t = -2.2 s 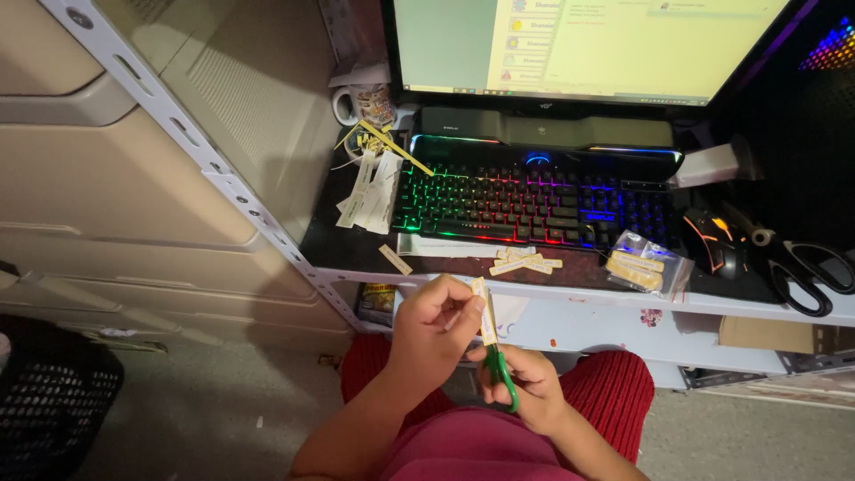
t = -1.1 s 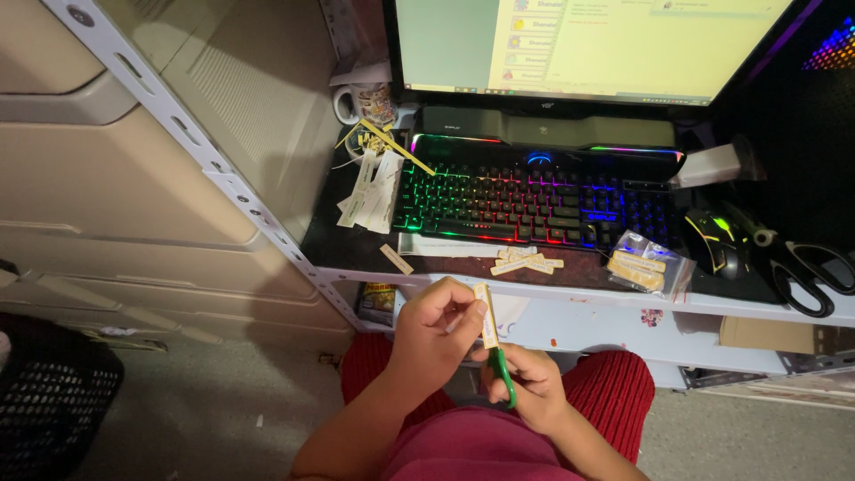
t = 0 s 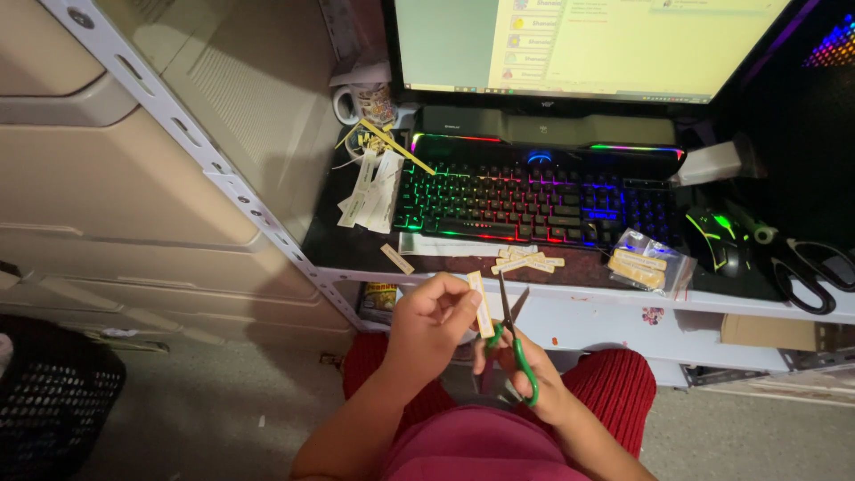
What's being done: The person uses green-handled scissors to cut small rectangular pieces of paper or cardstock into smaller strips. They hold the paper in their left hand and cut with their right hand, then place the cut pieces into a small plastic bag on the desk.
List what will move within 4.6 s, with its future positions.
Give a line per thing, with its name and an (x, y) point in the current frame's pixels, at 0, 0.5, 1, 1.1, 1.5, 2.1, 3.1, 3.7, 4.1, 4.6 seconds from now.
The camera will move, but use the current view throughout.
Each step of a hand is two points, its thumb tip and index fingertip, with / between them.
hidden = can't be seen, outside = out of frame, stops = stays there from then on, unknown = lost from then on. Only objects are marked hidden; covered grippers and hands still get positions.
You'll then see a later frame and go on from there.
green-handled scissors: (510, 334) (514, 324) (528, 306) (536, 301) (542, 296) (504, 344) stops
yellow paper label strip: (480, 303) (476, 301) (483, 305) (487, 316) (477, 319) stops
left hand: (477, 296)/(472, 312) (474, 301)/(474, 293) (480, 316)/(480, 322) (483, 325)/(480, 331) (477, 322)/(475, 324) (491, 315)/(479, 327) (491, 314)/(482, 326) (492, 316)/(482, 326) (490, 314)/(482, 322) (489, 311)/(483, 319)
right hand: (519, 377)/(474, 333) (490, 359)/(503, 295) (492, 340)/(519, 273) (495, 329)/(528, 269) (503, 330)/(528, 267) (498, 394)/(470, 340) (492, 391)/(473, 331) (493, 392)/(474, 350) stops

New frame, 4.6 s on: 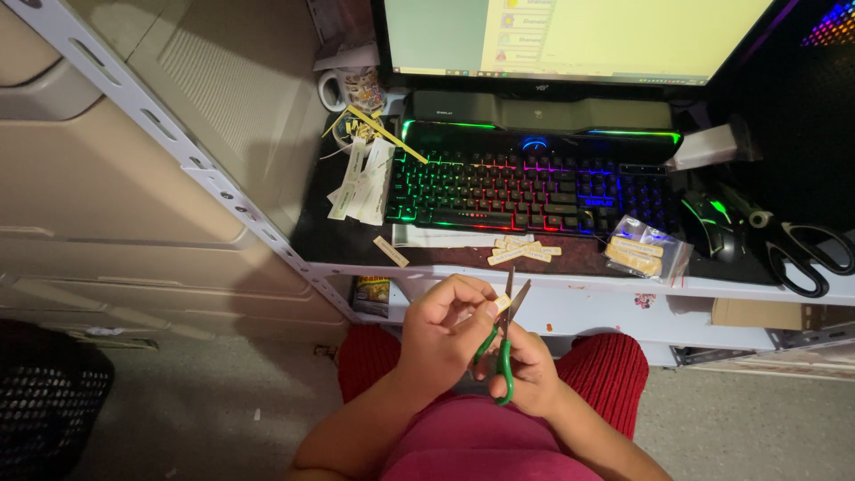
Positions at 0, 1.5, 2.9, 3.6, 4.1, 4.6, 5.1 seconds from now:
yellow paper label strip: (481, 314) (473, 308) (469, 302) stops
right hand: (499, 391)/(479, 350) (497, 395)/(475, 350) (487, 393)/(472, 343) (480, 389)/(472, 346) (480, 391)/(470, 347) (489, 397)/(469, 348) (489, 395)/(470, 349)

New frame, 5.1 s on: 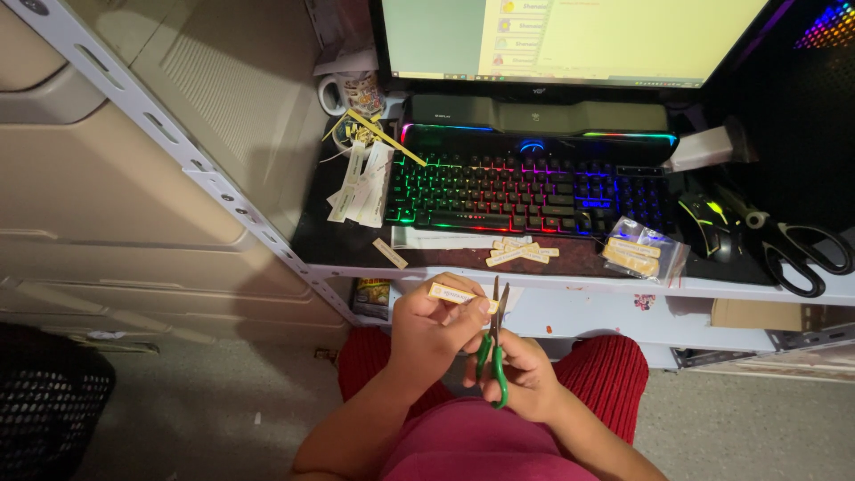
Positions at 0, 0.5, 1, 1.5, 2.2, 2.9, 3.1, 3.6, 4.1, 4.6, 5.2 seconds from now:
yellow paper label strip: (464, 298) (466, 290) (470, 283) (473, 282) (476, 281) (479, 289) (479, 295) (486, 303) stops
left hand: (486, 303)/(482, 306) (485, 298)/(482, 302) (484, 296)/(476, 306) (482, 295)/(469, 303) (482, 295)/(472, 304) (483, 303)/(484, 287) stops
right hand: (487, 395)/(468, 350) (485, 396)/(468, 351) (484, 398)/(469, 355) (480, 402)/(467, 363) (472, 398)/(467, 364) (481, 391)/(466, 352) (479, 387)/(467, 349) (481, 382)/(471, 356) stops

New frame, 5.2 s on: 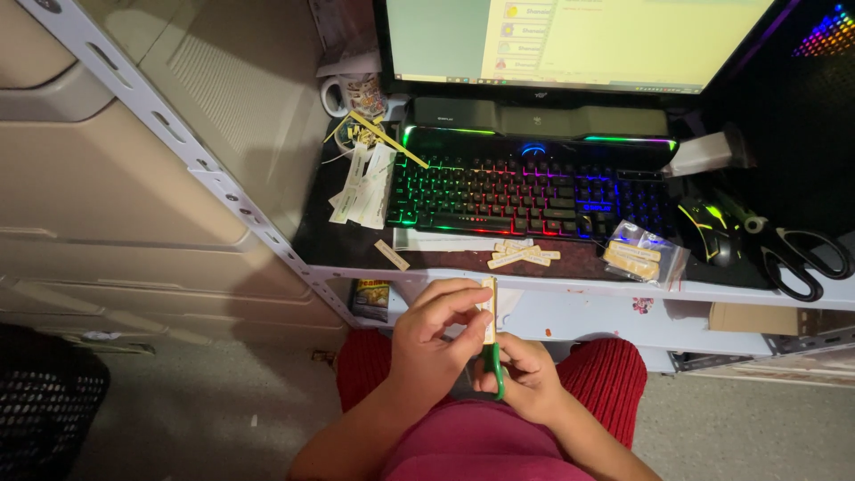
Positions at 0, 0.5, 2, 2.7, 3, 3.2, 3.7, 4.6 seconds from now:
green-handled scissors: (494, 343) (500, 337) (535, 315) (515, 344) stops
yellow paper label strip: (489, 310) (490, 315) (470, 319) (488, 324) stops
left hand: (485, 315)/(490, 296) (486, 318)/(492, 300) (479, 311)/(471, 318) (498, 317)/(490, 325) stops
right hand: (481, 381)/(474, 362) (494, 375)/(480, 359) (521, 365)/(501, 304) (508, 397)/(476, 331) (506, 395)/(476, 333) (506, 396)/(478, 325) (506, 394)/(484, 319) (500, 394)/(479, 330)

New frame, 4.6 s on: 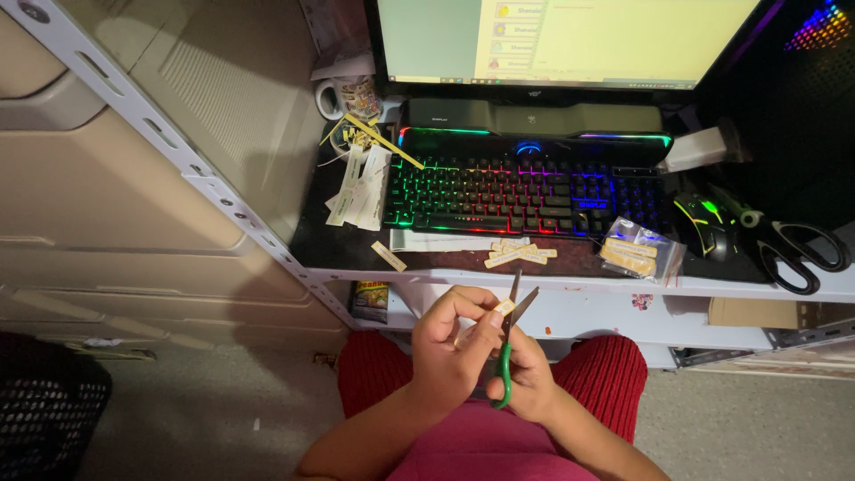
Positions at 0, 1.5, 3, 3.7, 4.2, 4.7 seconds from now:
yellow paper label strip: (485, 323) (478, 318) (470, 313) stops
left hand: (493, 316)/(486, 326) (489, 313)/(477, 321) (480, 307)/(466, 317) (479, 307)/(464, 319) (477, 305)/(465, 314) (476, 300)/(468, 310)
right hand: (496, 391)/(475, 328) (500, 395)/(476, 356) stops

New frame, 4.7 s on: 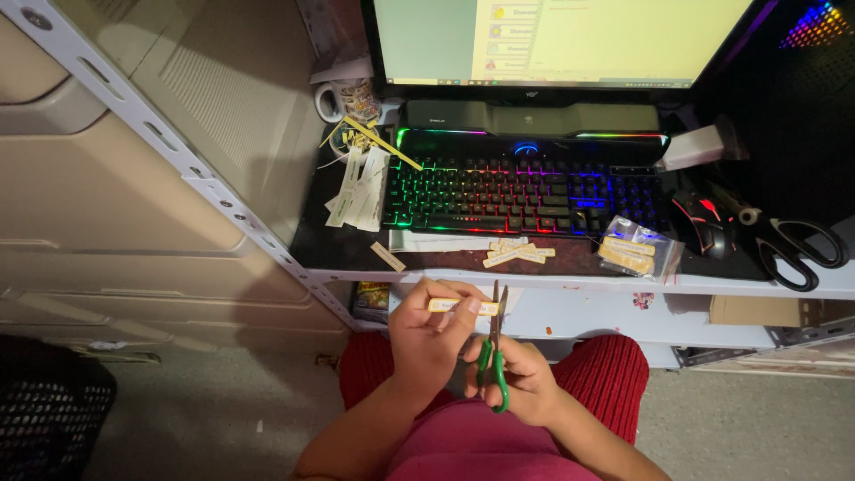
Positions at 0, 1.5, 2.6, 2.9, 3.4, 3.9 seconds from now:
green-handled scissors: (493, 345) (485, 358) (484, 356) (485, 354) (484, 351) (474, 360)
yellow paper label strip: (464, 306) (458, 295) (458, 294) (459, 292) (460, 289) (470, 260)
left hand: (472, 299)/(464, 309) (460, 284)/(448, 310) (460, 285)/(446, 312) (461, 284)/(449, 309) (459, 281)/(443, 308) (480, 252)/(475, 249)
right hand: (489, 400)/(468, 356) (492, 413)/(463, 374) (490, 411)/(461, 371) (490, 410)/(462, 369) (487, 405)/(460, 367) (469, 404)/(452, 359)

